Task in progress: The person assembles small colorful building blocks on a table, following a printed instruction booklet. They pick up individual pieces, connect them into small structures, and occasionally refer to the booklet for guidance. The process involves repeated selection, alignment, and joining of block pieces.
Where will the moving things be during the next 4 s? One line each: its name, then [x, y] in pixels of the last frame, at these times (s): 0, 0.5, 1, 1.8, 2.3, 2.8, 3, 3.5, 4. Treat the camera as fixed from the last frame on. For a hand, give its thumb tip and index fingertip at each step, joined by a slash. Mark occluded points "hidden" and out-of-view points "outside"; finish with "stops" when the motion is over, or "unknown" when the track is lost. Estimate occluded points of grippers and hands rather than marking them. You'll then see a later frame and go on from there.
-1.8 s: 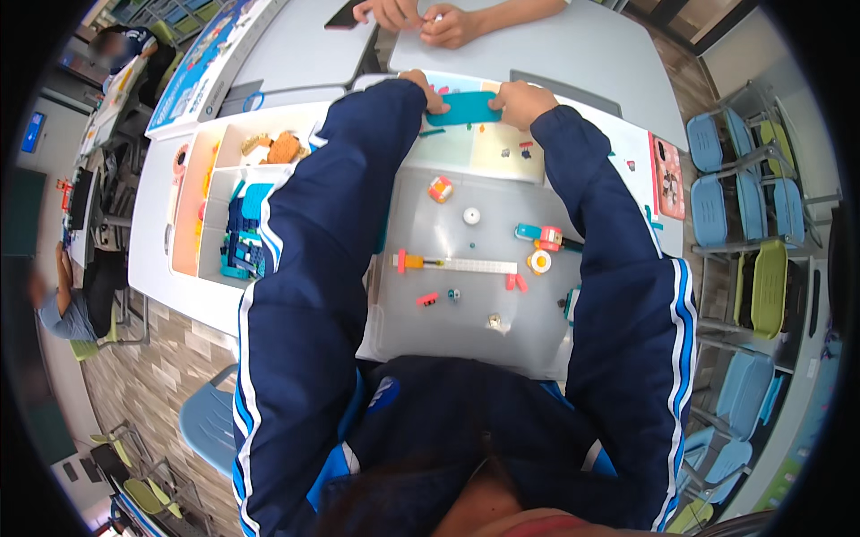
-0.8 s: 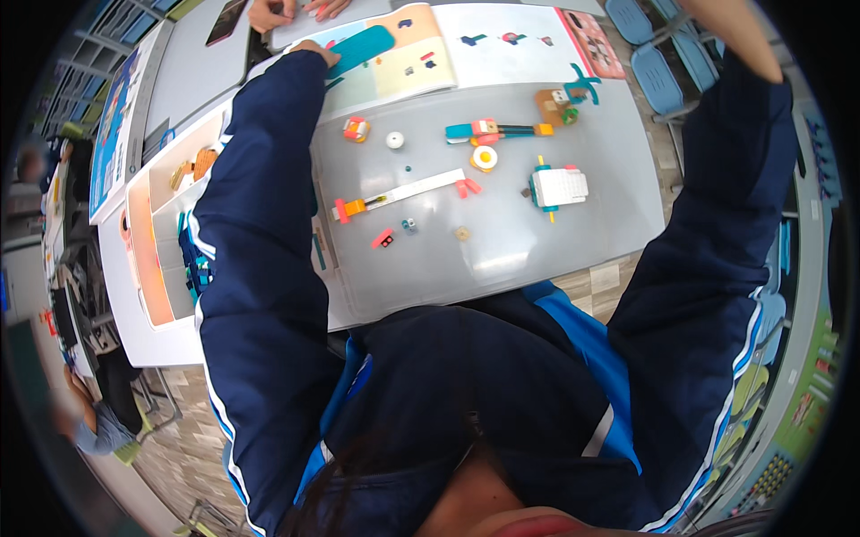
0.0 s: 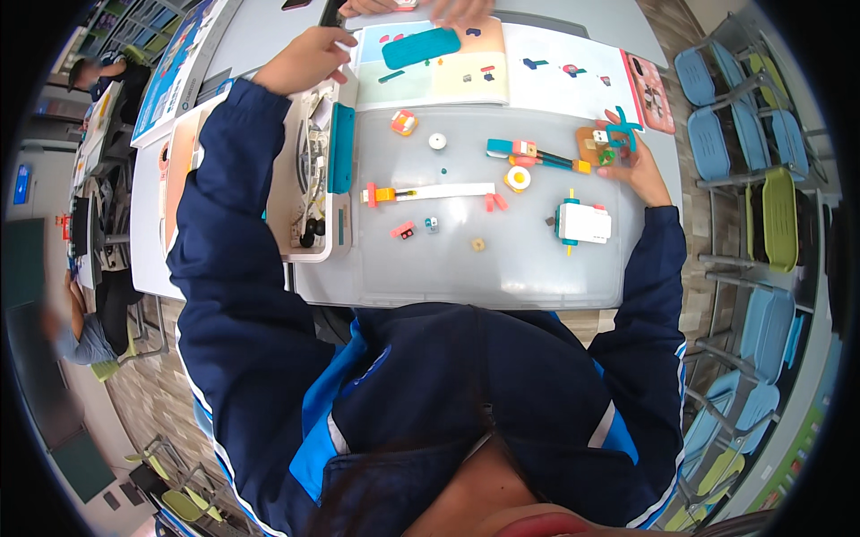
left hand: [346, 54]/[356, 44] [325, 121]/[335, 112] [330, 141]/[341, 126] [376, 267]/[376, 245] [369, 233]/[373, 227] [370, 238]/[371, 228] [369, 240]/[370, 229] [369, 242]/[371, 233] [371, 244]/[374, 235]
right hand: [597, 171]/[607, 120] [600, 172]/[604, 124] [598, 169]/[610, 124] [593, 166]/[605, 124] [595, 165]/[605, 126] [595, 168]/[605, 130] [596, 168]/[605, 132] [599, 170]/[606, 138] [600, 173]/[607, 140]

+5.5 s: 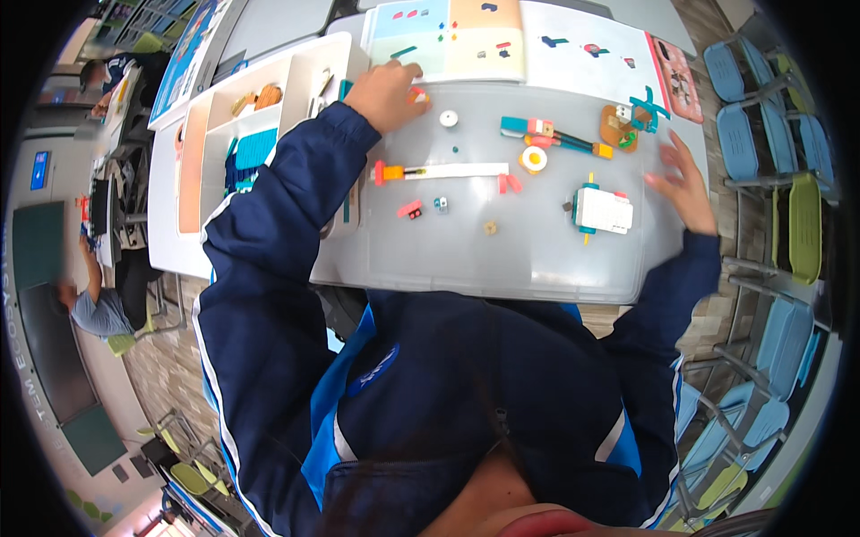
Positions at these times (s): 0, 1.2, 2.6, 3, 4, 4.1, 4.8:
pink and orange block cube: [418, 98] outside hidden hidden outside outside outside
left hand: [421, 98]/[414, 77] outside outside [475, 21]/[489, 5] outside outside outside
right hand: [646, 177]/[668, 129] [650, 246]/[657, 236] [654, 248]/[658, 239] [656, 242]/[660, 232] [653, 241]/[655, 234] stops

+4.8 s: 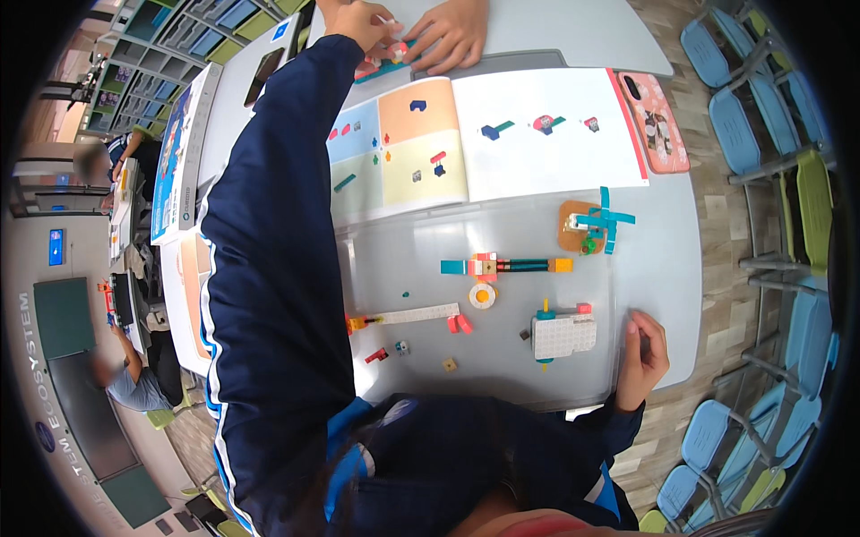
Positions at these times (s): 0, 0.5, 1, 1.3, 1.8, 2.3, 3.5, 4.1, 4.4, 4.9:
left hand: [376, 26]/[375, 21] [386, 43]/[389, 28] [401, 47]/[391, 37] [387, 49]/[388, 37] [382, 48]/[391, 40] [365, 49]/[370, 42] [348, 62]/[353, 54] [401, 51]/[395, 44] [400, 48]/[393, 42] [349, 23]/[342, 21]

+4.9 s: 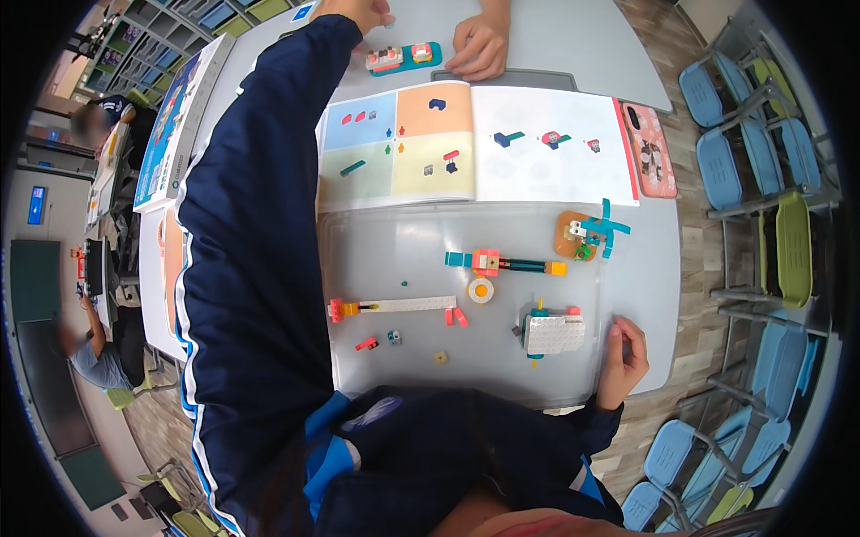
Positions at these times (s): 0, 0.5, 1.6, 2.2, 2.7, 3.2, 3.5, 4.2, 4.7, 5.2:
long white strip with orange and pink end: [392, 305] [392, 305] [392, 305] [392, 305] [392, 305] [392, 305] [392, 305] [392, 305] [392, 305] [410, 284]
left hand: [385, 16]/[378, 12] [390, 30]/[371, 29] [420, 41]/[417, 37] [420, 42]/[418, 33] [428, 43]/[423, 34] [421, 40]/[424, 29] [378, 14]/outside [285, 379]/[281, 361] [330, 326]/[326, 299] [360, 287]/[365, 279]
right hand: [617, 329]/[620, 320] [618, 328]/[621, 318] [620, 335]/[623, 326] [619, 331]/[622, 321] [619, 330]/[622, 320] [617, 328]/[621, 319] [617, 324]/[620, 314] [580, 332]/[596, 305] [501, 362]/[501, 343] [491, 335]/[485, 310]

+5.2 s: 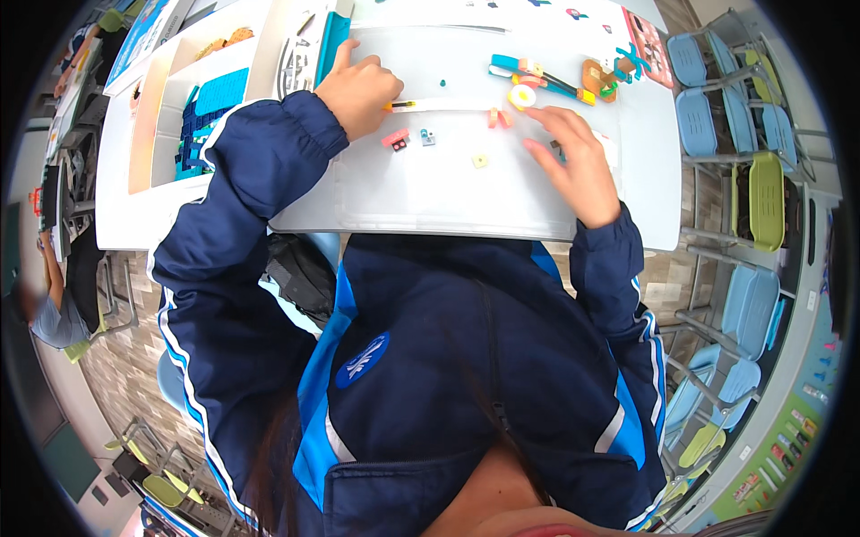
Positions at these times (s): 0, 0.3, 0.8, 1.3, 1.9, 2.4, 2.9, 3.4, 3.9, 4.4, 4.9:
long white strip with orange and pink end: [437, 103] [448, 111] [450, 114] [458, 116] stops
coral pink curved bricks: [500, 118] [494, 128] [500, 142] stops
left hand: [377, 107]/[384, 100] [399, 115]/[408, 105] [404, 116]/[413, 97] [276, 196]/[275, 168] [424, 217]/[446, 193] [440, 208]/[471, 179] [432, 211]/[464, 180] [432, 216]/[462, 180] [431, 206]/[441, 178] [415, 160]/[424, 142] [415, 176]/[428, 162]
right hand: [532, 145]/[530, 114] [499, 137]/[494, 119] [491, 152]/[496, 135] [574, 176]/[590, 137] [580, 175]/[585, 145] [582, 170]/[587, 145] [578, 179]/[585, 152] [585, 178]/[585, 156] [585, 170]/[591, 144] [577, 165]/[588, 139] [577, 163]/[588, 138]

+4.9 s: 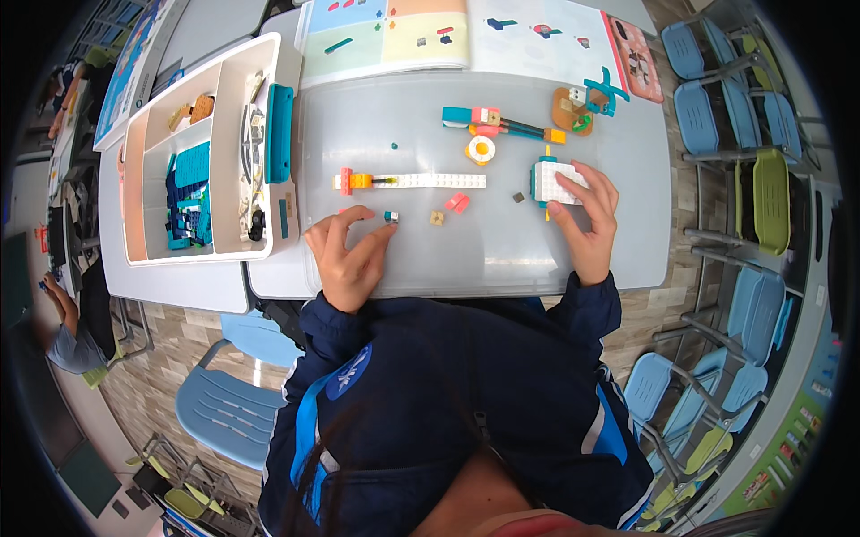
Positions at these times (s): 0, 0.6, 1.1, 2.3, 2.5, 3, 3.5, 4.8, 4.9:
small tan square plate: [437, 217] [437, 217] [437, 217] [437, 217] [437, 217] [443, 242] [445, 238] [480, 240] [480, 240]
left hand: [380, 239]/[389, 227] [383, 238]/[388, 225] [385, 240]/[391, 228] [375, 245]/[381, 239] [411, 242]/[422, 224] [435, 253]/[432, 227] [447, 244]/[443, 231] [170, 220]/[167, 206] [149, 216]/[147, 203]
right hand: [548, 208]/[559, 179] [551, 208]/[560, 179] [560, 203]/[565, 177] [562, 196]/[568, 170] [561, 196]/[567, 172] [555, 198]/[562, 173] [537, 234]/[539, 216] [476, 259]/[483, 229] [474, 268]/[488, 227]

